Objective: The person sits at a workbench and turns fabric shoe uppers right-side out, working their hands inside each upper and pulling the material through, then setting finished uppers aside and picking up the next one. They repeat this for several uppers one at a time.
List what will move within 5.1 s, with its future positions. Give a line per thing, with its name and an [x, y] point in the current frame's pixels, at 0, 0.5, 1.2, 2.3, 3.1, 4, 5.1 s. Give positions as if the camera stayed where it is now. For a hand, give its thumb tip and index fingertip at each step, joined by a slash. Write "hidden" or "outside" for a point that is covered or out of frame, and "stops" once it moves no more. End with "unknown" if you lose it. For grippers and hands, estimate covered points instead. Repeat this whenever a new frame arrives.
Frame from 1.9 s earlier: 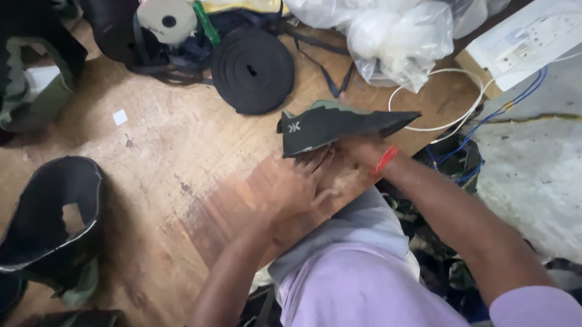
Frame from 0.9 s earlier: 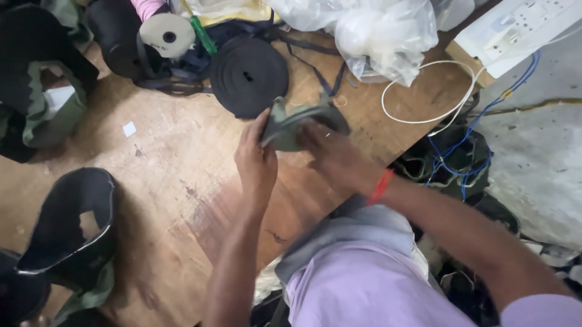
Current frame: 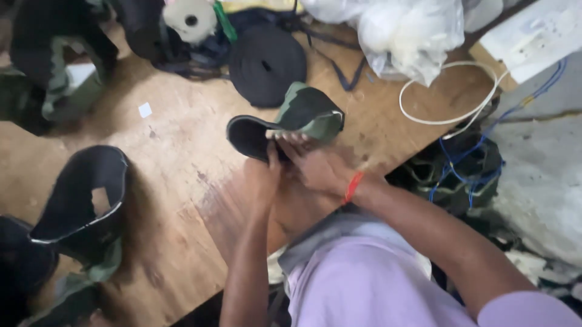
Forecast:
black and green shoe upper: [291, 120] [351, 134] [470, 218] hidden hidden hidden hidden
black and green shoe upper: [65, 56] [65, 56] [65, 56] [128, 28] [314, 177] [284, 140] [303, 114]
left hand: [269, 141]/[269, 147] [349, 209]/[331, 169] [260, 116]/[264, 103] [119, 54]/[138, 74] [269, 126]/[248, 94] [294, 172]/[297, 150] [308, 143]/[307, 120]
right hand: [292, 170]/[284, 135] [367, 125]/[354, 114] [439, 161]/[426, 151] [310, 158]/[309, 139] [345, 150]/[334, 124] [308, 180]/[306, 176] [337, 130]/[331, 123]

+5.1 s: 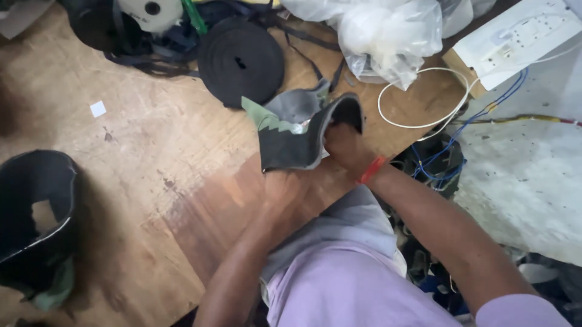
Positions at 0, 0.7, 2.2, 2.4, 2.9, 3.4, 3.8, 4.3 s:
black and green shoe upper: [300, 127] [299, 104] [320, 122] [330, 128] [300, 103] [302, 132] [304, 132] [301, 140]
left hand: [304, 157]/[304, 133] [317, 152]/[305, 133] [336, 153]/[329, 133] [347, 151]/[340, 130] [289, 138]/[294, 132] [298, 139]/[289, 116] [312, 114]/[292, 94] [302, 141]/[303, 127]
right hand: [330, 140]/[323, 134] [296, 108]/[294, 100] [319, 146]/[310, 127] [319, 151]/[310, 134] [320, 153]/[310, 133] [322, 152]/[314, 139] [325, 145]/[318, 131] [326, 154]/[314, 131]

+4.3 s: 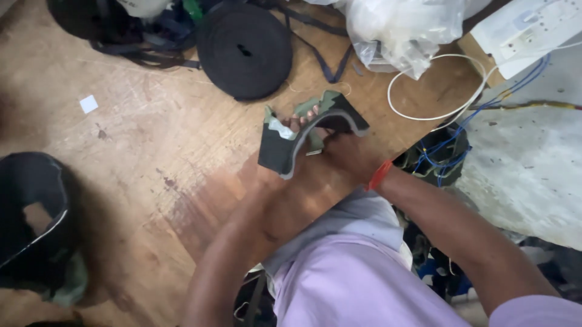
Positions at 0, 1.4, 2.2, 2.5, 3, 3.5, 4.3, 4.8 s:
black and green shoe upper: [305, 132] [313, 126] [280, 131] [264, 135] [283, 134] [281, 126] [279, 131] [274, 132]
left hand: [302, 133]/[302, 118] [307, 172]/[311, 157] [287, 140]/[289, 124] [276, 143]/[276, 126] [308, 136]/[298, 109] [298, 122]/[293, 105] [288, 142]/[285, 123] [284, 159]/[282, 137]
right hand: [326, 146]/[314, 123] [344, 153]/[334, 135] [312, 158]/[303, 143] [303, 140]/[303, 131] [317, 134]/[307, 115] [322, 131]/[314, 120] [321, 149]/[312, 139] [307, 188]/[301, 141]

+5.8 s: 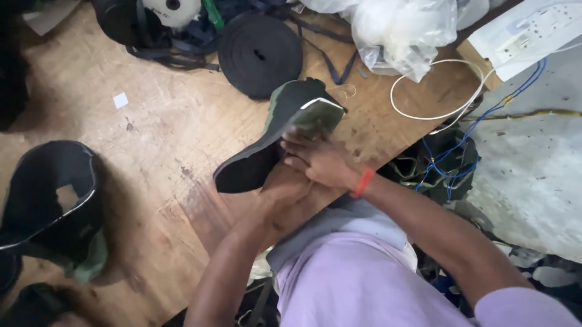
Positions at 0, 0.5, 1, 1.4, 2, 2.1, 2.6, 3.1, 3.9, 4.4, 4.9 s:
black and green shoe upper: [282, 129] [275, 101] [319, 116] [325, 121] [325, 120] [326, 118] [331, 115] [332, 130] [340, 121] [340, 132] [333, 140]
left hand: [311, 175]/[309, 154] [313, 140]/[296, 114] [304, 152]/[291, 117] [291, 133]/[293, 118] [287, 128]/[292, 111] [288, 128]/[292, 111] [295, 154]/[295, 152] [313, 169]/[309, 149] [334, 192]/[326, 146] [337, 190]/[323, 177] [308, 179]/[321, 154]
right hand: [292, 162]/[287, 147] [317, 111]/[311, 104] [317, 134]/[301, 120] [321, 131]/[307, 112] [297, 129]/[298, 102] [301, 123]/[301, 99] [315, 119]/[308, 110] [333, 155]/[321, 136] [336, 141]/[329, 126] [311, 177]/[301, 154] [304, 177]/[294, 150]

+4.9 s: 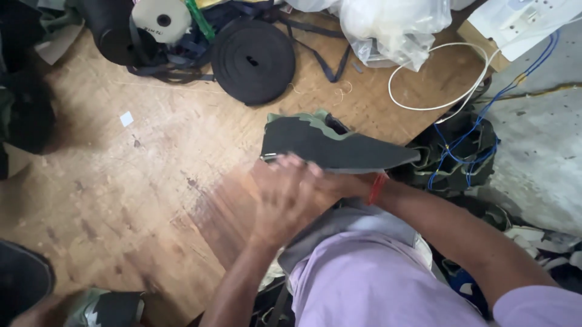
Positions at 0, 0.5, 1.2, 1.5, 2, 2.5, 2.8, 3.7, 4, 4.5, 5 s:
black and green shoe upper: [327, 145] [515, 175] hidden hidden hidden hidden hidden hidden hidden hidden hidden
black and green shoe upper: hidden hidden hidden hidden outside outside outside [306, 166] [273, 185] [286, 182] [285, 123]
roll of black webbing: [253, 62] [253, 62] [265, 28] [254, 17] [259, 28] stops
left hand: [302, 187]/[311, 163] [314, 130]/[296, 106] [284, 69]/[246, 54] [266, 49]/[233, 32] [172, 1]/outside outside [217, 20]/outside [306, 210]/[306, 204] [271, 223]/[269, 196] [270, 222]/[269, 179] [289, 150]/[283, 123]
right hand: [303, 183]/[291, 158] [335, 186]/[331, 179] [330, 168]/[324, 159] [329, 167]/[323, 157] [329, 168]/[327, 148] unknown

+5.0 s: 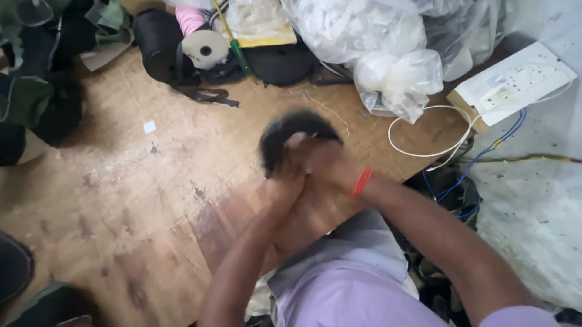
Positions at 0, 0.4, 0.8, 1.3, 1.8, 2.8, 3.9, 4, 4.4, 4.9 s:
black and green shoe upper: [298, 138] [311, 127] [315, 127] [316, 130] [312, 130] [321, 116] [322, 132] [324, 131] [331, 128] [305, 124]
left hand: [296, 164]/[295, 140] [303, 165]/[303, 151] [301, 166]/[301, 148] [300, 169]/[302, 151] [319, 163]/[309, 140] [321, 164]/[311, 147] [324, 168]/[321, 152] [327, 168]/[322, 152] [320, 153]/[320, 155] [290, 154]/[295, 148]
right hand: [299, 168]/[291, 160] [320, 148]/[319, 144] [324, 150]/[317, 141] [320, 157]/[321, 144] [318, 147]/[317, 145] [312, 143]/[315, 146] [325, 147]/[310, 139] [326, 151]/[315, 146] [320, 158]/[311, 145] [323, 157]/[314, 144]

